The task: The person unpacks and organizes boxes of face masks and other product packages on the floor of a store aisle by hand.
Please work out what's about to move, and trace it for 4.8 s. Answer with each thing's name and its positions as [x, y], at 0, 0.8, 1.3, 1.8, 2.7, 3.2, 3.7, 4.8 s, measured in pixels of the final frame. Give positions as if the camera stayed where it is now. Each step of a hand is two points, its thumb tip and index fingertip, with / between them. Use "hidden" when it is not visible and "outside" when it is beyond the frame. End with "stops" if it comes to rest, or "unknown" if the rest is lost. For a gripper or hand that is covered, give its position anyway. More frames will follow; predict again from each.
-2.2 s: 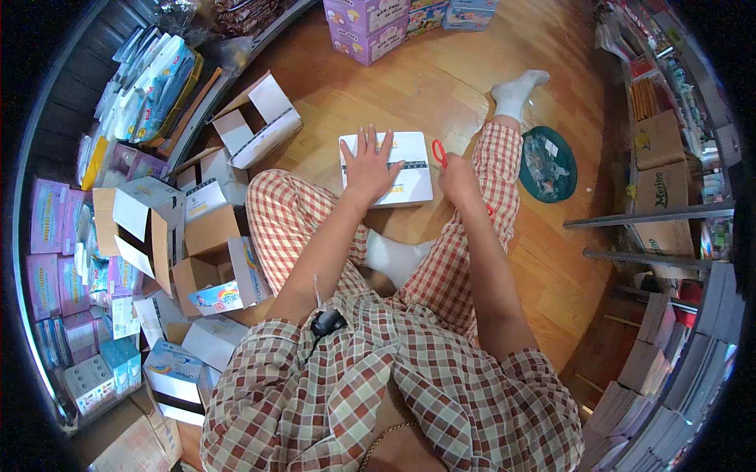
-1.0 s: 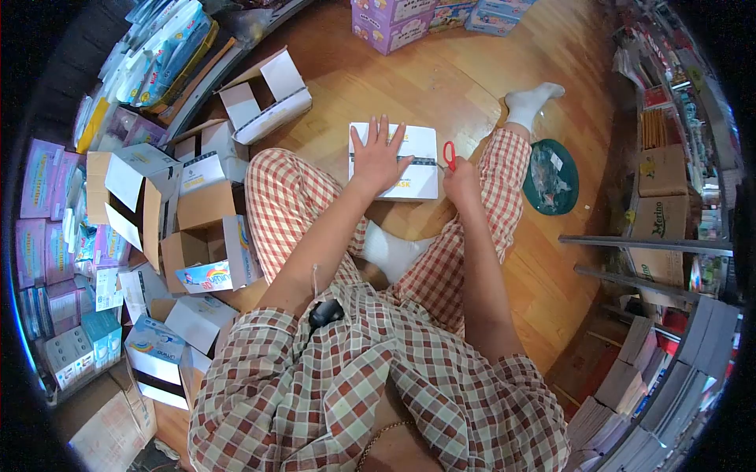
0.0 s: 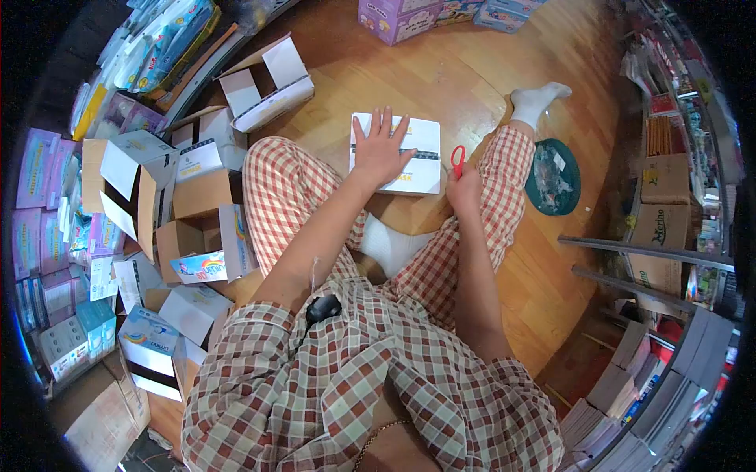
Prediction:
red-handled scissors: [457, 168] [451, 188] [447, 177] [417, 173] [416, 158] [482, 152] [481, 147] [465, 153]
white 5D mask box: [397, 155] [398, 159] [399, 156] [407, 146] [416, 157] [408, 148] [377, 154] [126, 319]
left hand: [412, 149]/[406, 115] [411, 153]/[407, 119] [380, 155]/[387, 116] [392, 146]/[383, 109] [369, 118]/[365, 119] [357, 118]/[362, 94] [379, 193]/[389, 142] [152, 274]/[127, 276]
right hand: [450, 171]/[454, 173] [446, 191]/[450, 198] [436, 180]/[435, 182] [415, 178]/[422, 172] [404, 162]/[416, 156] [462, 149]/[471, 148] [460, 145]/[470, 145] [454, 137]/[455, 144]

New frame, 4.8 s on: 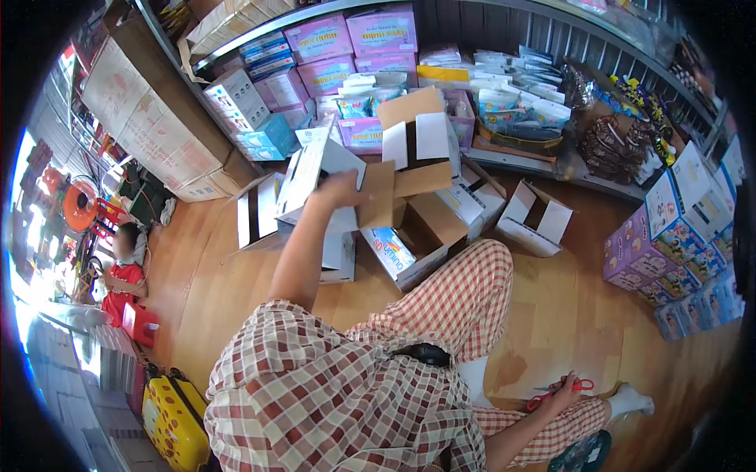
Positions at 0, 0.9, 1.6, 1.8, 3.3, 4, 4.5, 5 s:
red-handled scissors: [567, 387] [563, 389] [564, 385] [562, 387] [573, 402] [572, 427] [569, 426] [575, 420]
white 5D mask box: [325, 183] [325, 221] stops
right hand: [574, 372]/[570, 377] [566, 376]/[565, 380] [562, 374]/[561, 379] [561, 374]/[560, 380] [590, 385]/[586, 388] [601, 424]/[595, 422] [595, 420]/[592, 419] [599, 416]/[594, 416]

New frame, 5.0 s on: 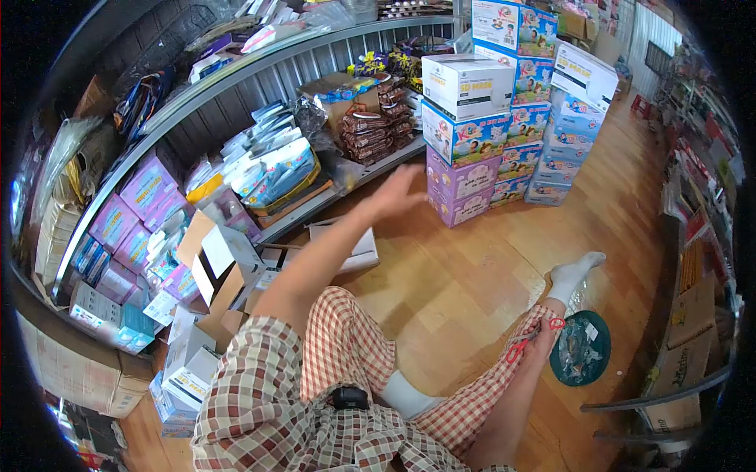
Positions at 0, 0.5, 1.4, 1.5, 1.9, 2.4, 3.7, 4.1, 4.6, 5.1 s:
red-handled scissors: [528, 337] [530, 330] [530, 337] [530, 337] [515, 349] [484, 348] [447, 321] [446, 320] [453, 322] [456, 317]
white 5D mask box: [468, 85] [473, 87] [447, 296] [429, 316] [428, 318] [433, 331] stops
left hand: [425, 200]/[421, 169] [479, 102]/[446, 48] [398, 303]/[417, 273] [385, 313]/[407, 295] [415, 311]/[405, 280] [414, 326]/[423, 296] [421, 320]/[417, 286] [419, 315]/[418, 286] [419, 315]/[415, 283] [421, 315]/[404, 283]
right hand: [546, 315]/[541, 320] [537, 309]/[536, 311] [553, 316]/[542, 317] [550, 319]/[541, 319] [526, 331]/[523, 332] [487, 334]/[485, 335] [442, 327]/[452, 320] [439, 327]/[450, 321] [445, 327]/[455, 324] [453, 324]/[461, 321]

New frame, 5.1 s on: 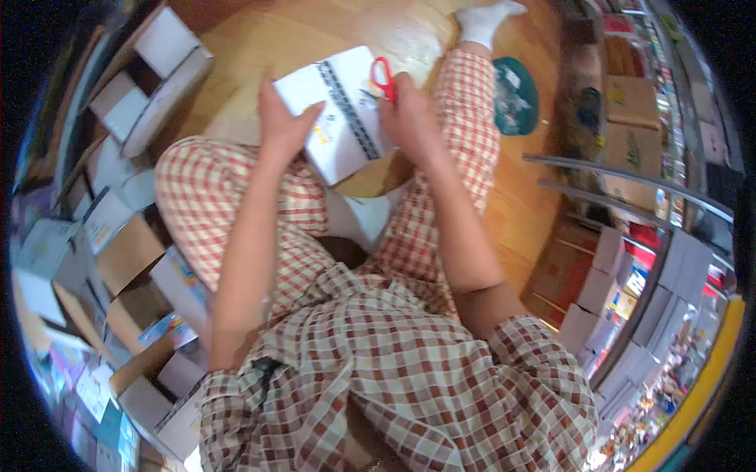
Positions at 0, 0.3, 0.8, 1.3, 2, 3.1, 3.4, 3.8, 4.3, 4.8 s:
red-handled scissors: [385, 87] [369, 68] [326, 49] [321, 80] [390, 181] [389, 112] [399, 98] [401, 89] [405, 93] [409, 92]
white 5D mask box: [339, 114] [341, 115] [336, 120] [332, 120] [334, 101] [331, 96] [344, 95] [345, 97] [336, 92] [341, 91]
left hand: [319, 104]/[269, 71] [317, 106]/[268, 72] [319, 106]/[276, 78] [316, 104]/[276, 80] [310, 99]/[268, 83] [327, 147]/[328, 103] [338, 146]/[327, 99] [343, 145]/[324, 102] [339, 142]/[311, 101] [350, 141]/[325, 98]
right hand: [384, 99]/[394, 90] [372, 81]/[378, 68] [339, 64]/[341, 54] [332, 87]/[338, 78] [402, 189]/[402, 175] [384, 121]/[389, 110] [395, 113]/[402, 101] [397, 112]/[403, 101] [396, 99]/[396, 97] [403, 99]/[408, 98]

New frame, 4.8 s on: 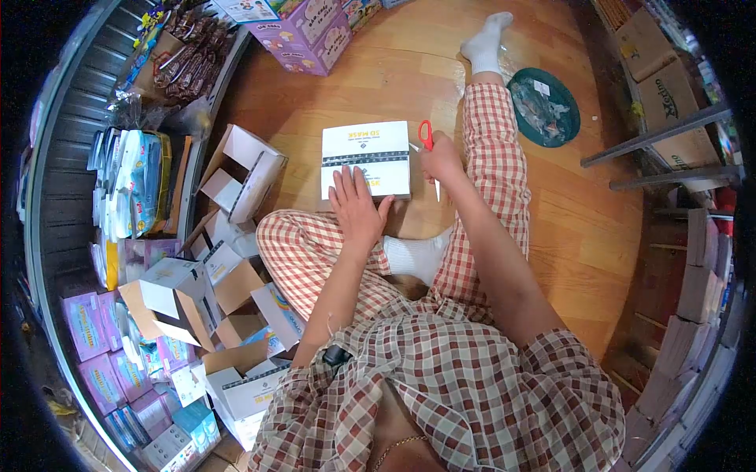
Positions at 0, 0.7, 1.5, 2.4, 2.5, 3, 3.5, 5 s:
red-handled scissors: [426, 143] [422, 141] [425, 147] [451, 176] [461, 167] [482, 147] [403, 150] [404, 149]
white 5D mask box: [366, 160] [366, 162] [366, 162] [367, 163] [367, 163] [372, 149] [378, 142] [377, 144]
left hand: [388, 196]/[356, 169] [389, 196]/[356, 170] [389, 194]/[356, 169] [371, 190]/[330, 175] [348, 180]/[310, 184] [350, 174]/[328, 145] [359, 154]/[350, 131] [376, 135]/[384, 109]
right hand: [424, 151]/[428, 148] [421, 154]/[426, 146] [422, 160]/[428, 150] [447, 185]/[447, 176] [453, 176]/[454, 168] [472, 161]/[475, 150] [412, 159]/[412, 147] [425, 163]/[420, 154]

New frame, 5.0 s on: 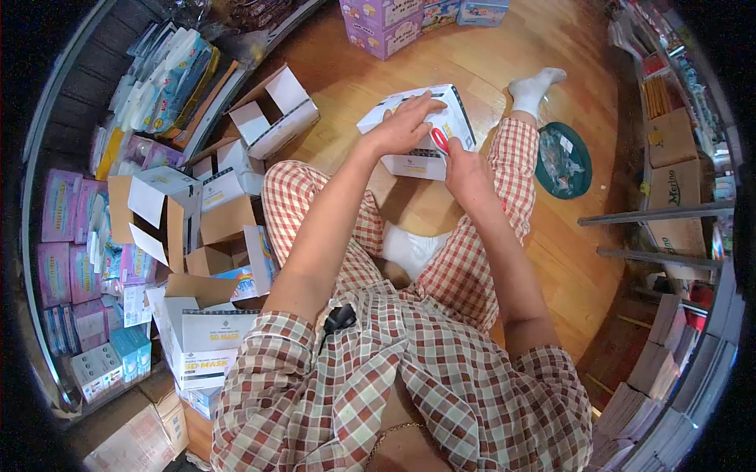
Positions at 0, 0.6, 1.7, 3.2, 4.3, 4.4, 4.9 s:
red-handled scissors: [443, 145] [466, 157] [412, 159] [455, 164] [444, 207] [428, 225] [423, 230]
white 5D mask box: [419, 132] [415, 123] [409, 133] [432, 201] [436, 188] stops
left hand: [422, 124]/[438, 105] [396, 110]/[408, 88] [380, 130]/[381, 98] [427, 196]/[430, 147] [425, 180]/[441, 132] [423, 178]/[440, 131] [424, 168]/[434, 125]
right hand: [457, 164]/[455, 155] [463, 164]/[468, 161] [416, 171]/[416, 152] [446, 188]/[449, 178] [447, 220]/[441, 195] [438, 234]/[430, 212] [433, 229]/[434, 225]

